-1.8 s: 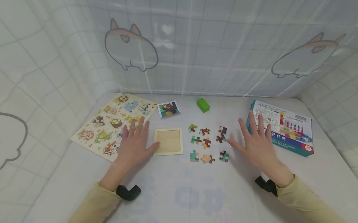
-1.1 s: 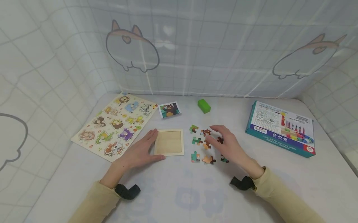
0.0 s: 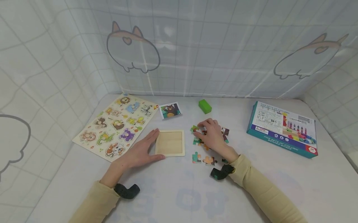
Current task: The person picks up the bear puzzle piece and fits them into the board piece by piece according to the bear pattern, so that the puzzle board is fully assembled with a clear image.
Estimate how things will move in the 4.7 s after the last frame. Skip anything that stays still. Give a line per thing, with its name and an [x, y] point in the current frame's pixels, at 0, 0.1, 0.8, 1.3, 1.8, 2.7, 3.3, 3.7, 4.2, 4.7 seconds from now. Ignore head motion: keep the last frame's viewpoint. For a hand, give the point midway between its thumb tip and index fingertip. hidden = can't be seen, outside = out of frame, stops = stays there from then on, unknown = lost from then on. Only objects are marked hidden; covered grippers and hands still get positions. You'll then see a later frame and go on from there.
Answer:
light green corner puzzle piece: [194, 129] [194, 129] [194, 129] [194, 129] [194, 129] [185, 133] [169, 135] [163, 134] stops
right hand: [191, 130] [191, 131] [192, 130] [193, 130] [193, 130] [182, 135] [166, 136] [160, 135] stops

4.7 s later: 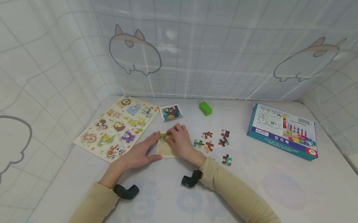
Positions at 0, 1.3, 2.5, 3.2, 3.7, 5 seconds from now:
right hand: [160, 138] [160, 136] [168, 141] [193, 140] [198, 137] [204, 136]

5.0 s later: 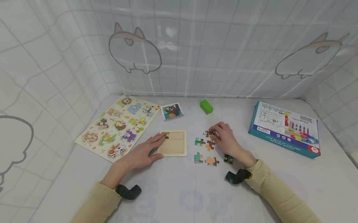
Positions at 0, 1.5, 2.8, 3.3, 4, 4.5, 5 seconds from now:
brown bear-face puzzle piece: [210, 133] [181, 139] [172, 135] stops
right hand: [205, 134] [177, 140] [167, 136] stops

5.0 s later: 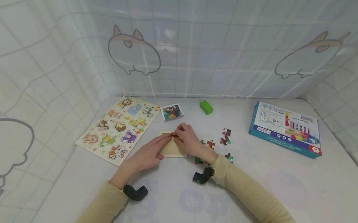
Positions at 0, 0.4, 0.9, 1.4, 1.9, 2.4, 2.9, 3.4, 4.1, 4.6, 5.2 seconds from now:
right hand: [167, 138] [169, 142] [176, 151] [191, 151] [211, 143] [223, 134] [225, 133] stops

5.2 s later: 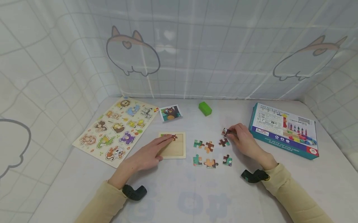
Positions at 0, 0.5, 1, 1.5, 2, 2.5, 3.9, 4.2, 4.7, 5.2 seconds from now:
dark purple-brown corner puzzle piece: [225, 131] [225, 132] [219, 133] [204, 138] [191, 139] [182, 140] [179, 137] stops
right hand: [225, 134] [225, 132] [218, 133] [201, 140] [189, 141] [178, 142] [176, 139] stops

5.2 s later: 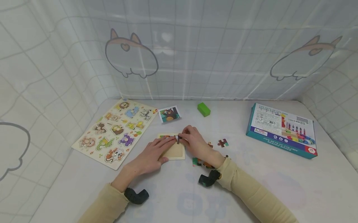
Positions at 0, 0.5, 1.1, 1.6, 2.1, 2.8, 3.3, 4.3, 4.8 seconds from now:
right hand: [174, 139] [174, 139] [174, 139] [174, 139] [177, 139] [193, 144] [194, 147] stops

